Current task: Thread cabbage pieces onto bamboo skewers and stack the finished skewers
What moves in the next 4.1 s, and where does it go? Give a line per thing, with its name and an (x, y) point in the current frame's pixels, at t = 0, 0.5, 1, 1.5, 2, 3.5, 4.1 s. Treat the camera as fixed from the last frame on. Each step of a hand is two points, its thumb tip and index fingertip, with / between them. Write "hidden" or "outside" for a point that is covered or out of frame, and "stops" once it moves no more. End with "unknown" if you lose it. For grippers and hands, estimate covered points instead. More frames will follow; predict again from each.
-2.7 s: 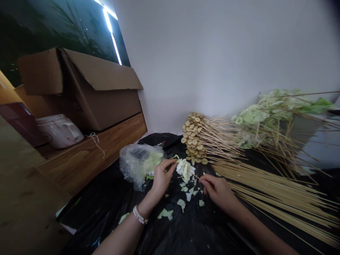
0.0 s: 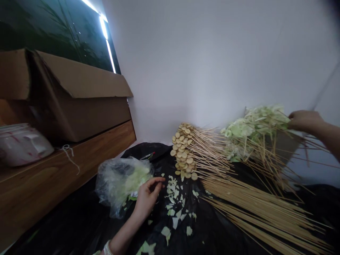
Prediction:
pale cabbage chunk: hidden hidden hidden hidden (139, 179) (175, 194) (174, 195)
left hand: (163, 182)/(165, 181) (162, 184)/(166, 182) (138, 182)/(147, 174) (133, 180)/(140, 170) (135, 182)/(141, 168) (177, 208)/(176, 186) (176, 202)/(176, 189)

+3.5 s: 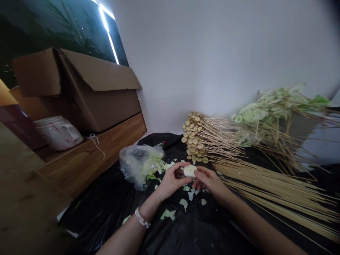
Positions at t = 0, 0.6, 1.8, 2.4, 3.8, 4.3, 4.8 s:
pale cabbage chunk: (190, 171) (188, 172) (189, 173) (190, 175) (174, 165) (178, 168) hidden
rounded white cabbage piece: hidden (197, 168) (185, 191) (185, 191) (185, 191) (183, 192) (193, 170)
left hand: (193, 180)/(190, 165) (191, 176)/(190, 167) (188, 170)/(189, 166) (193, 178)/(190, 177) (177, 161)/(175, 163) (180, 164)/(178, 167) (190, 177)/(188, 175)
right hand: (193, 172)/(190, 171) (200, 164)/(195, 173) (193, 173)/(192, 174) (193, 179)/(192, 179) (197, 172)/(197, 176) (191, 193)/(181, 189) (196, 169)/(194, 168)

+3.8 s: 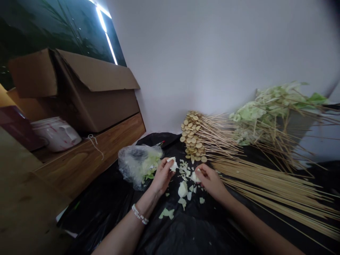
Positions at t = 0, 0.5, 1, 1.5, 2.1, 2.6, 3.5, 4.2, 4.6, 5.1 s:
bamboo skewer with cabbage: hidden hidden hidden hidden hidden hidden (215, 176) (197, 166) (190, 169) (192, 172)
rounded white cabbage piece: (183, 189) (181, 191) (190, 169) (188, 172) (188, 173) (183, 171) (178, 166) (179, 165) (183, 166) (186, 167)
left hand: (175, 160)/(174, 163) (178, 163)/(177, 166) (189, 176)/(186, 175) (188, 175)/(188, 170) (189, 174)/(191, 172) (184, 168)/(187, 168) (182, 166)/(181, 166) (183, 167)/(182, 165) (185, 170)/(183, 164) (185, 171)/(186, 163)
right hand: (195, 171)/(195, 175) (189, 192)/(180, 188) (194, 168)/(192, 168) (188, 177)/(187, 171) (189, 174)/(186, 173) (197, 166)/(194, 175) (220, 177)/(219, 178) (202, 170)/(199, 170) (200, 178)/(189, 169) (196, 174)/(192, 178)

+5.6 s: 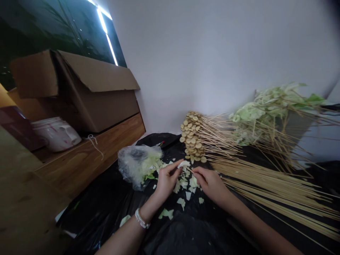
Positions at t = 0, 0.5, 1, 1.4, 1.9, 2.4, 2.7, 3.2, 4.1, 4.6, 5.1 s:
bamboo skewer with cabbage: (191, 171) (191, 172) (194, 173) (195, 172) (191, 173) (188, 171) (188, 170) (189, 170) (191, 164) (193, 162) (191, 164)
rounded white cabbage piece: (184, 164) (189, 170) (194, 173) (195, 170) (190, 172) hidden hidden hidden hidden hidden hidden
small cabbage leaf piece: hidden hidden hidden hidden hidden hidden hidden hidden (183, 184) (182, 182) (176, 161)
left hand: (182, 168)/(183, 160) (186, 173)/(189, 165) (185, 173)/(187, 168) (184, 170)/(186, 170) (190, 176)/(188, 172) (174, 161)/(172, 161) (175, 162)/(172, 161) (177, 164)/(174, 164) (180, 164)/(180, 162) (186, 185)/(187, 183) (175, 162)/(174, 160)
right hand: (195, 174)/(191, 178) (195, 174)/(192, 181) (198, 180)/(198, 180) (200, 176)/(201, 177) (194, 175)/(196, 177) (195, 176)/(191, 177) (196, 175)/(191, 176) (196, 176)/(192, 181) (200, 172)/(196, 172) (203, 169)/(199, 170) (200, 171)/(196, 170)

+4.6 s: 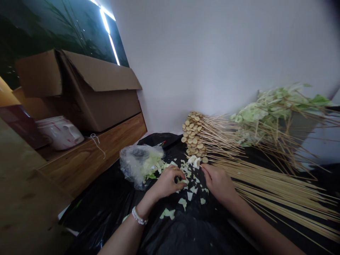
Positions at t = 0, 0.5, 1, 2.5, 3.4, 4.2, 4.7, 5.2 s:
bamboo skewer with cabbage: (195, 162) (192, 164) (188, 168) (189, 170) (189, 170) (189, 170) (185, 170) (186, 171)
small cabbage leaf piece: (184, 182) (177, 161) (176, 160) (180, 162) (183, 163) (181, 163) (174, 163) (175, 163)
left hand: (188, 185)/(188, 182) (176, 162)/(176, 160) (175, 161)/(174, 160) (181, 165)/(178, 163) (184, 166)/(181, 163) stops
right hand: (204, 169)/(201, 171) (202, 171)/(198, 170) (199, 176)/(194, 174) (199, 178)/(195, 181) (198, 175)/(195, 180) (198, 174)/(193, 177) (195, 177)/(194, 184) (196, 177)/(196, 187)

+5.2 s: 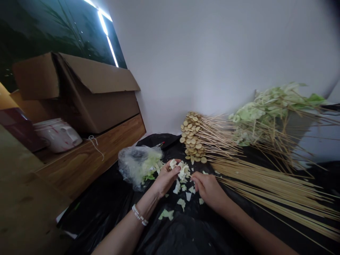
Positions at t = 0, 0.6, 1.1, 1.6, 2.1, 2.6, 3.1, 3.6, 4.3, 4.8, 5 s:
bamboo skewer with cabbage: (185, 171) (189, 169) (189, 171) (189, 170) (189, 171) (192, 164) (193, 164) (192, 164) (187, 170) stops
small cabbage leaf piece: (173, 164) (176, 159) (177, 161) (177, 162) (178, 164) (183, 160) hidden hidden hidden hidden hidden
small cabbage leaf piece: hidden (179, 187) (179, 187) (179, 187) (179, 187) (179, 187) (180, 189) (174, 163) (169, 156) (171, 157) (173, 159)
left hand: (180, 168)/(180, 162) (170, 158)/(180, 159) (179, 164)/(182, 160) (178, 164)/(182, 160) (181, 167)/(181, 165) (176, 161)/(179, 164) (184, 189)/(179, 186) (174, 164)/(172, 167) (170, 159)/(167, 158) (173, 163)/(171, 160) (175, 164)/(172, 159)
right hand: (194, 177)/(194, 187) (196, 174)/(195, 181) (196, 175)/(196, 185) (197, 174)/(194, 178) (196, 175)/(194, 182) (200, 171)/(198, 177) (202, 170)/(200, 174) (200, 170)/(199, 174) (196, 175)/(193, 178) (197, 175)/(194, 179) (196, 175)/(195, 181)

